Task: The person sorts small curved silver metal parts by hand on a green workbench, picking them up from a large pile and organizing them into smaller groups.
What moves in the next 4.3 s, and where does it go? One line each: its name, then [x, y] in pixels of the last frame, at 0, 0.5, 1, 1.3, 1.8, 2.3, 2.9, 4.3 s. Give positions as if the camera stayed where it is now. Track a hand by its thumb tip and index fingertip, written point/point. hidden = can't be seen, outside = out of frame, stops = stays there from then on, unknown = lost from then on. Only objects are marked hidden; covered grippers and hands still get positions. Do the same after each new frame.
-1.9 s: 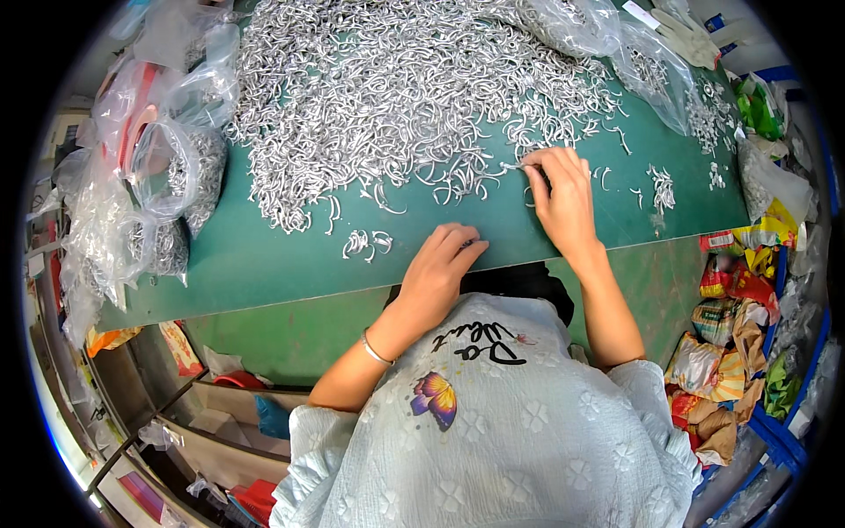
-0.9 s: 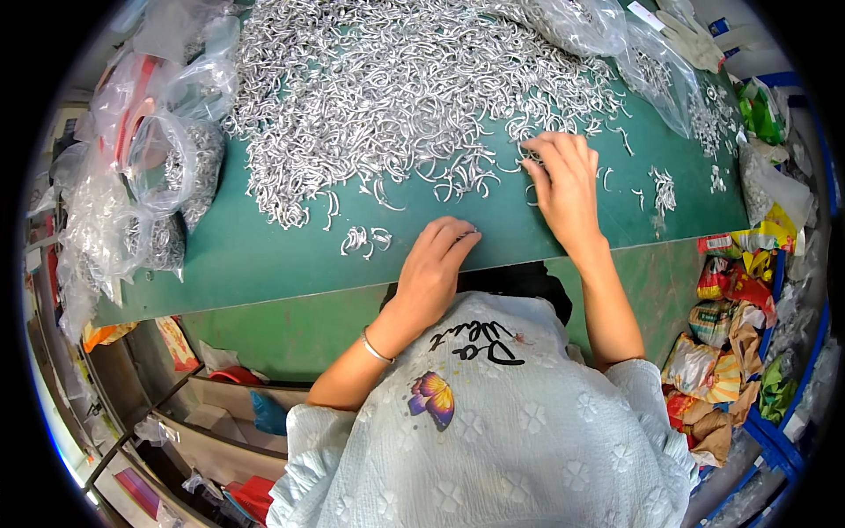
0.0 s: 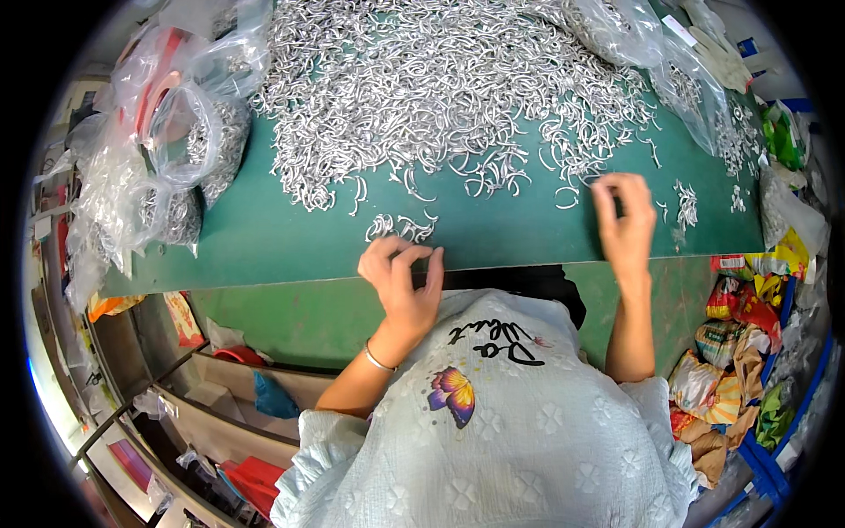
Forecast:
small bunch of curved silver metal parts: [400, 228] [411, 229] [402, 225] [380, 229] stops
left hand: [427, 249]/[419, 242] [432, 243]/[417, 223] [429, 234]/[426, 222] [402, 229]/[398, 220] [448, 238]/[454, 220] [482, 242]/[490, 221] [501, 247]/[514, 214] [491, 259]/[510, 237]
right hand: [600, 188]/[604, 188] [622, 196]/[632, 183] [575, 186]/[585, 163] [569, 179]/[575, 172] [505, 219]/[512, 213] [543, 185]/[544, 179] [519, 200]/[527, 189] [511, 196]/[500, 178]

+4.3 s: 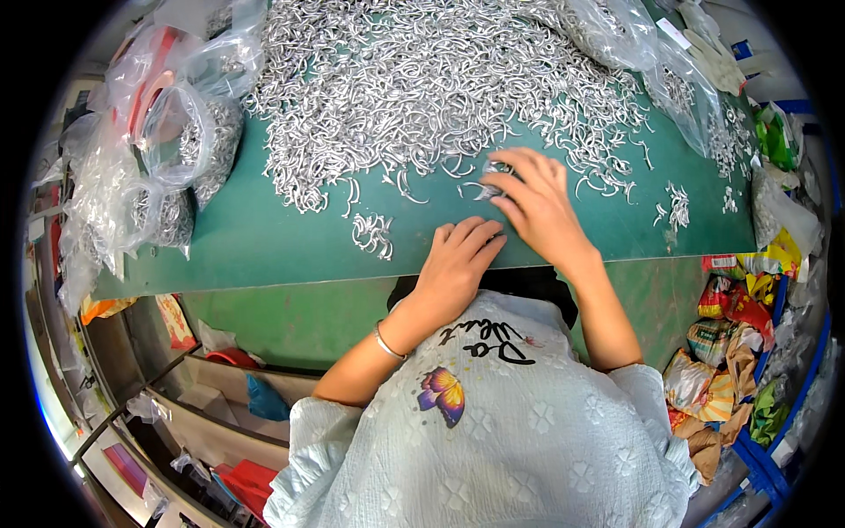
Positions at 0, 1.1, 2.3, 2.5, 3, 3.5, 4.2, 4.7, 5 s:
right hand: [502, 198]/[491, 180] [553, 186]/[560, 159] [589, 167]/[595, 157] [573, 182]/[577, 179] [532, 182]/[541, 177] [516, 233]/[524, 228] [514, 224]/[520, 219] [553, 170]/[554, 162] [543, 165]/[550, 154]

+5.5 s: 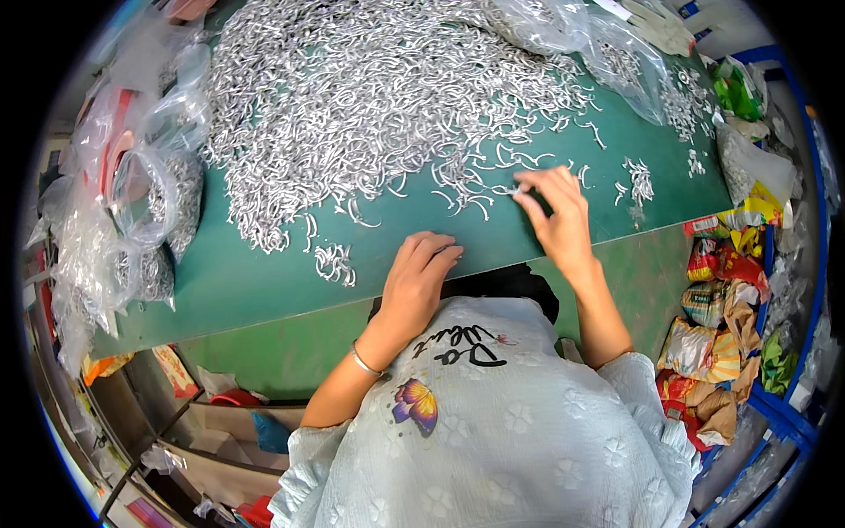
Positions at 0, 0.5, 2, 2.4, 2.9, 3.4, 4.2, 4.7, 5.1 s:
small bunch of curved silver metal parts: [334, 264] [334, 264] [334, 264] [334, 264] [334, 264] [334, 264] [337, 264] [368, 260] [378, 257]
left hand: [450, 264]/[457, 249] [450, 261]/[457, 248] [448, 265]/[457, 249] [452, 267]/[463, 253] [463, 267]/[473, 245] [454, 271]/[444, 230] [346, 274]/[339, 250] [379, 274]/[356, 242] [399, 267]/[384, 237]
right hand: [525, 191]/[529, 179] [591, 179]/[603, 166] [539, 152]/[556, 122] [439, 211]/[437, 172] [551, 139]/[558, 133] [485, 233]/[485, 225] [441, 274]/[436, 238] [399, 268]/[389, 236] [432, 262]/[429, 248]

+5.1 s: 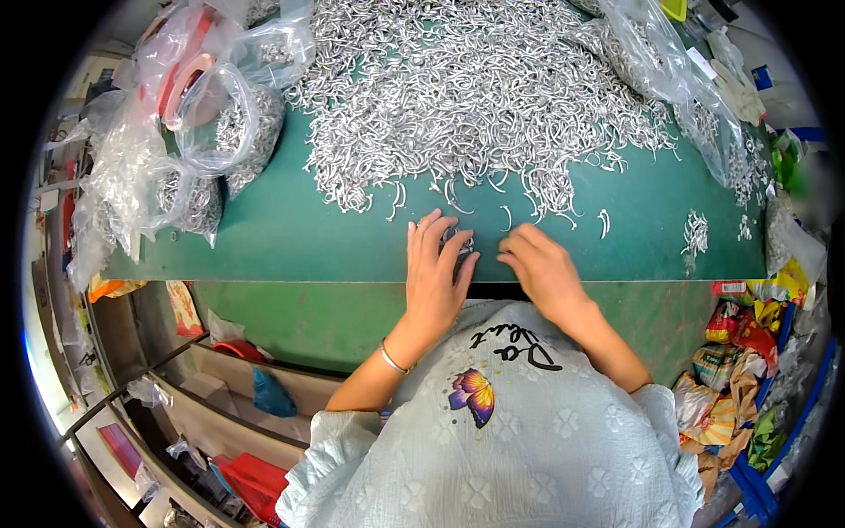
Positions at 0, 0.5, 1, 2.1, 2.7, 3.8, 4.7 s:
small bunch of curved silver metal parts: [458, 243] [441, 243] [362, 251] [281, 232] stops
left hand: [470, 258]/[466, 226] [426, 261]/[424, 217] [373, 258]/[346, 227] [449, 218]/[443, 174] [479, 206]/[484, 165] [491, 191]/[497, 165] [514, 214]/[525, 198]
right hand: [505, 260]/[506, 247] [453, 268]/[450, 218] [372, 267]/[358, 232] [467, 183]/[447, 164] [513, 176]/[502, 157] [615, 146]/[604, 128] [558, 202]/[559, 189]

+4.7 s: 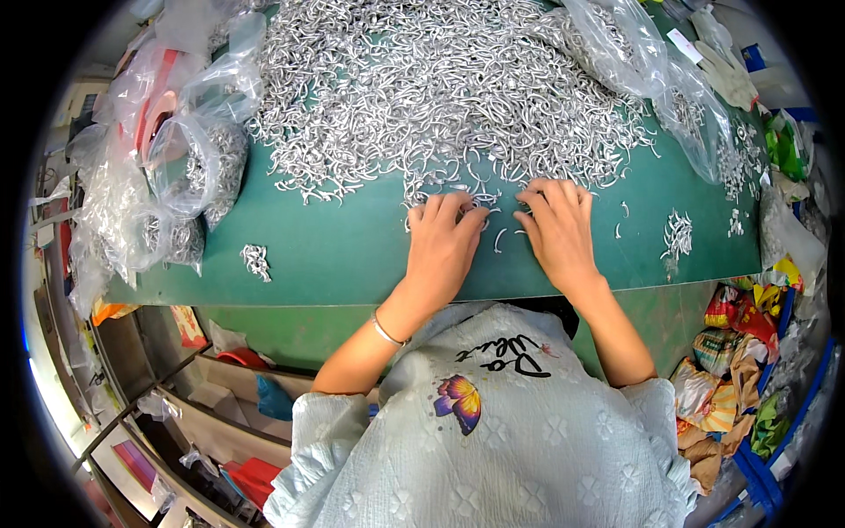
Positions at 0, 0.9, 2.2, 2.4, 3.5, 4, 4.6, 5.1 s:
left hand: [477, 229]/[486, 213] [463, 199]/[467, 190] [528, 236]/[545, 225] [488, 224]/[508, 213] [541, 260]/[557, 247] [540, 259]/[562, 240] [523, 273]/[555, 254] [520, 269]/[542, 257]
right hand: [523, 213]/[524, 200] [624, 218]/[630, 207] [628, 215]/[640, 206] [596, 215]/[606, 207] [597, 217]/[603, 209] [583, 205]/[589, 200] [554, 194]/[559, 163] [635, 171]/[643, 158]

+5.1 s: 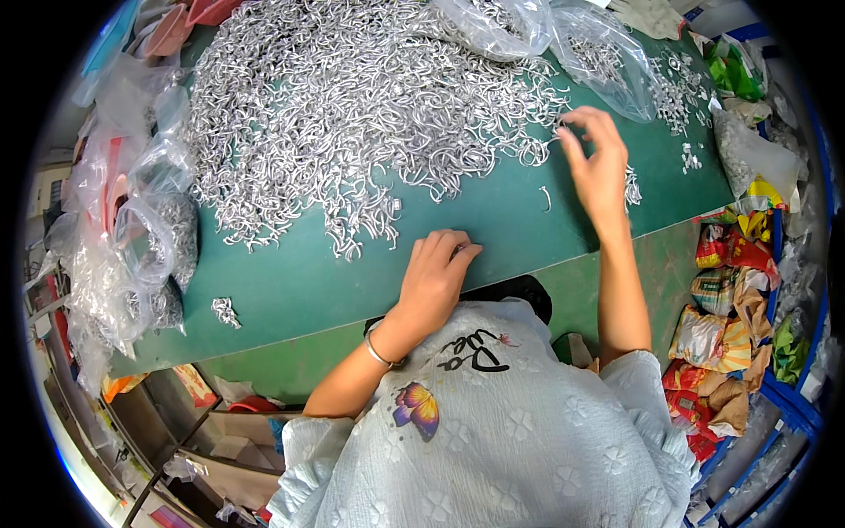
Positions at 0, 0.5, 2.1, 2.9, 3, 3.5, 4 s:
left hand: [460, 264]/[477, 247] [458, 261]/[472, 246] [462, 252]/[473, 240] [461, 257]/[472, 242] [460, 256]/[471, 241] [466, 255]/[476, 243] [459, 231]/[465, 214]
right hand: [557, 134]/[561, 118] [535, 150]/[540, 137] [614, 151]/[628, 135] [573, 90]/[560, 73] [589, 97]/[579, 85] [562, 151]/[563, 146] [553, 133]/[553, 117]

